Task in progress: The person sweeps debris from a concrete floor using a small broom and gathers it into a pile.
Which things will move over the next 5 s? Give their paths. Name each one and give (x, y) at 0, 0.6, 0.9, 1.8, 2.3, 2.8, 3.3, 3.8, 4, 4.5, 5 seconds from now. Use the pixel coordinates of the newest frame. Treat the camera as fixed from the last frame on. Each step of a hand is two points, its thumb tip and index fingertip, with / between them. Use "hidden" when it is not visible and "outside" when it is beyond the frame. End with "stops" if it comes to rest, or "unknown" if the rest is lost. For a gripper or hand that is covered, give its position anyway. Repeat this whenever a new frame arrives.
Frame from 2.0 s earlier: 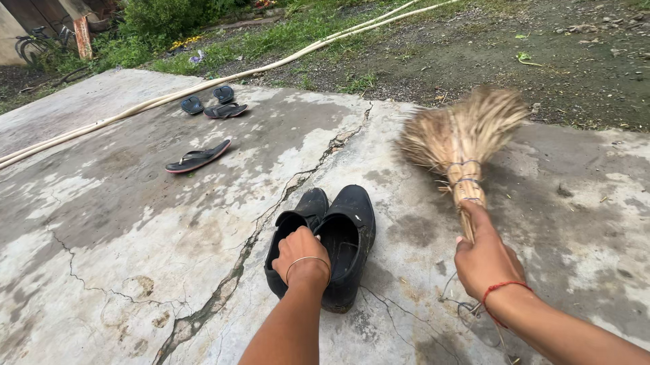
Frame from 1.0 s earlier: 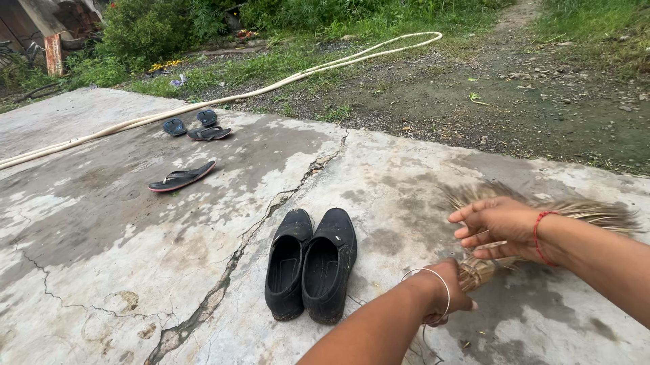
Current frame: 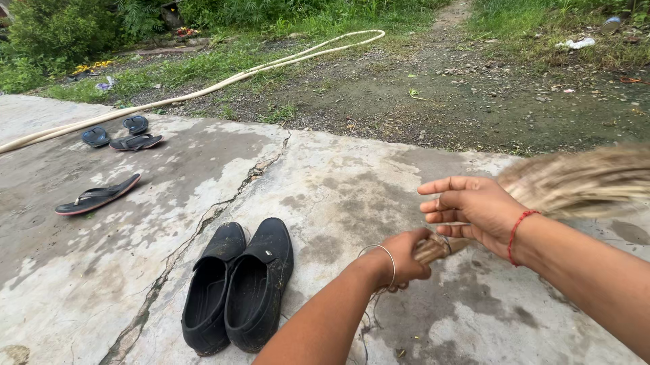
small straw hand broom: (518, 203) (601, 220) (578, 187) (527, 196) outside (522, 352) (599, 192) (455, 271) outside (496, 196) outside
left hand: (427, 278)/(432, 243) (512, 294)/(505, 262) (501, 274)/(491, 241) (411, 180)/(410, 183) (427, 191)/(424, 188) (481, 187)/(477, 186) (482, 209)/(468, 236) (475, 313)/(457, 301) outside (517, 228)/(494, 219) (597, 231)/(564, 250)
right hand: (437, 198)/(423, 193) (499, 198)/(481, 194) (508, 191)/(490, 185) (544, 244)/(551, 265) (648, 297)/outside outside (578, 226)/(582, 250) (521, 278)/(510, 268) (566, 281)/(553, 271) (533, 259)/(529, 304) outside

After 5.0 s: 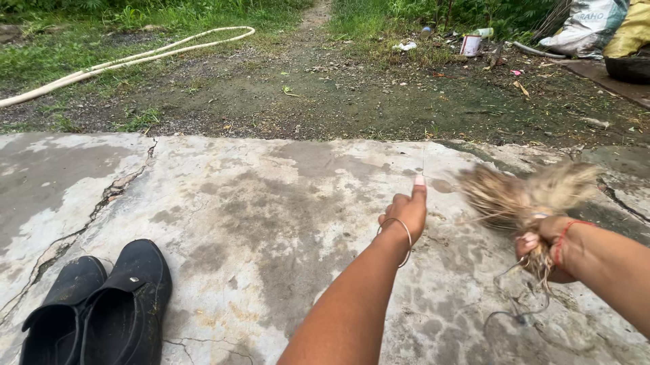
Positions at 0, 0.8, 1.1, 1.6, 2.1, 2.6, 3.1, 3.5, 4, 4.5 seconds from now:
small straw hand broom: (530, 211) (552, 185) outside (449, 203) outside outside (574, 309) outside outside outside
left hand: (422, 182)/(409, 201) (403, 191)/(402, 212) (433, 175)/(428, 199) (514, 160)/(492, 183) outside outside outside/(625, 264) outside outside outside
right hand: (527, 228)/(516, 235) (553, 198)/(553, 205) (582, 208)/(580, 216) (515, 245)/(520, 240) outside outside outside outside outside outside

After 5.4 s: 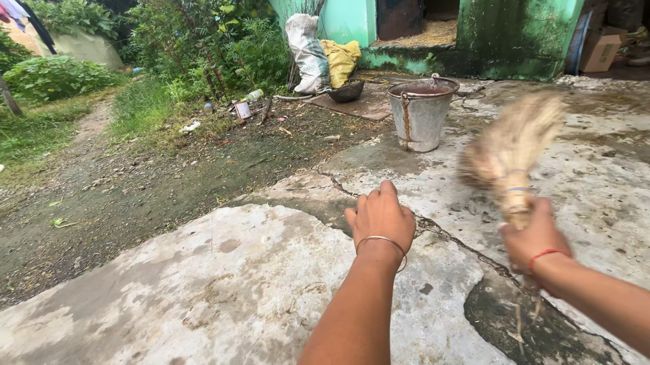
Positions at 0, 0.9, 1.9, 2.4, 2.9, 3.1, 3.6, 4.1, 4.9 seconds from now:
small straw hand broom: (512, 170) (585, 213) (584, 185) (611, 242) (617, 334) outside outside outside outside
left hand: (399, 208)/(389, 197) (413, 239)/(404, 226) (472, 203)/(455, 178) (555, 228)/(537, 200) (606, 225)/(586, 188) outside/(637, 193) outside outside outside
right hand: (505, 226)/(532, 200) (549, 240)/(591, 237) outside outside outside outside outside outside outside

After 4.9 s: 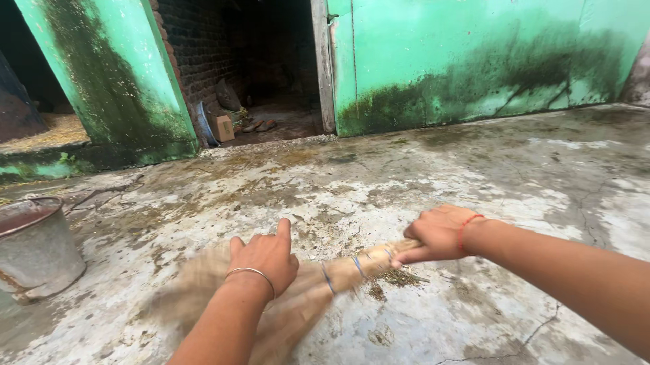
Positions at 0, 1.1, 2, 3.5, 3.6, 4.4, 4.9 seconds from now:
small straw hand broom: (310, 286) (320, 227) (297, 286) (407, 198) (429, 225) (304, 247) (311, 292)
left hand: (286, 257)/(283, 235) (284, 266)/(268, 219) (293, 266)/(297, 217) (354, 258)/(322, 241) (362, 281)/(340, 263) (274, 302)/(253, 300) (290, 319)/(266, 303)
right hand: (393, 260)/(420, 244) (362, 241)/(393, 241) (386, 272)/(411, 253) (329, 203)/(339, 196) (326, 208)/(336, 205) (312, 270)/(325, 266) (311, 295)/(325, 279)

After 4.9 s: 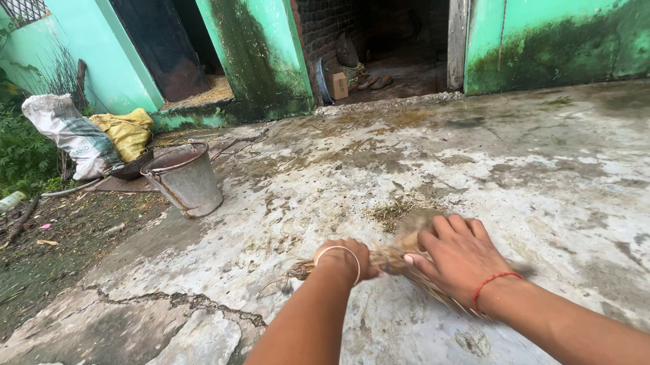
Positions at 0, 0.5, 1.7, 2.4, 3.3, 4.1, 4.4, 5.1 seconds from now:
small straw hand broom: (408, 259) (475, 308) (424, 245) (461, 273) (459, 263) (494, 289) (443, 240) (414, 254)
left hand: (385, 279)/(363, 259) (417, 301)/(395, 275) (410, 259)/(384, 252) (437, 284)/(410, 268) (438, 272)/(410, 261) (475, 296)/(446, 274) (419, 258)/(392, 256) (376, 261)/(352, 256)
right hand: (410, 259)/(426, 248) (429, 270)/(446, 261) (461, 254)/(472, 242) (475, 256)/(476, 244) (488, 243)/(488, 226) (500, 244)/(489, 222) (516, 248)/(504, 224) (509, 257)/(498, 239)

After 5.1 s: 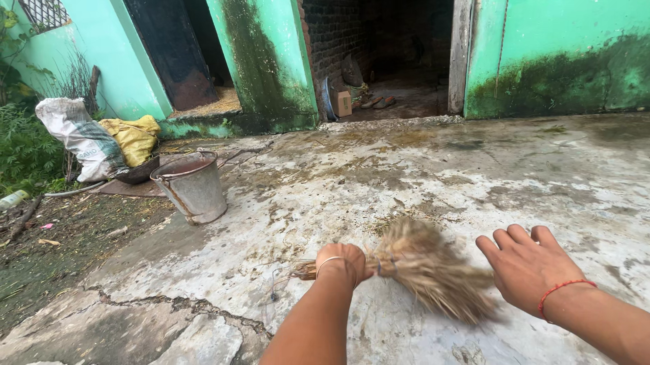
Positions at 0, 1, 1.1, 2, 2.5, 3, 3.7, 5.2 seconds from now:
small straw hand broom: (411, 268) (435, 259) (460, 266) (479, 288) (426, 260) (493, 274) (530, 240) (614, 271)
left hand: (374, 273)/(350, 268) (396, 273)/(364, 271) (409, 279)/(377, 268) (447, 294)/(409, 279) (400, 265)/(376, 260) (482, 286)/(446, 272) (470, 266)/(427, 262) (493, 249)/(487, 252)
right hand: (503, 272)/(493, 254) (504, 265)/(495, 249) (496, 265)/(487, 249) (498, 267)/(488, 248) (512, 268)/(499, 248) (498, 261)/(476, 213) (516, 256)/(487, 219) (527, 288)/(533, 288)

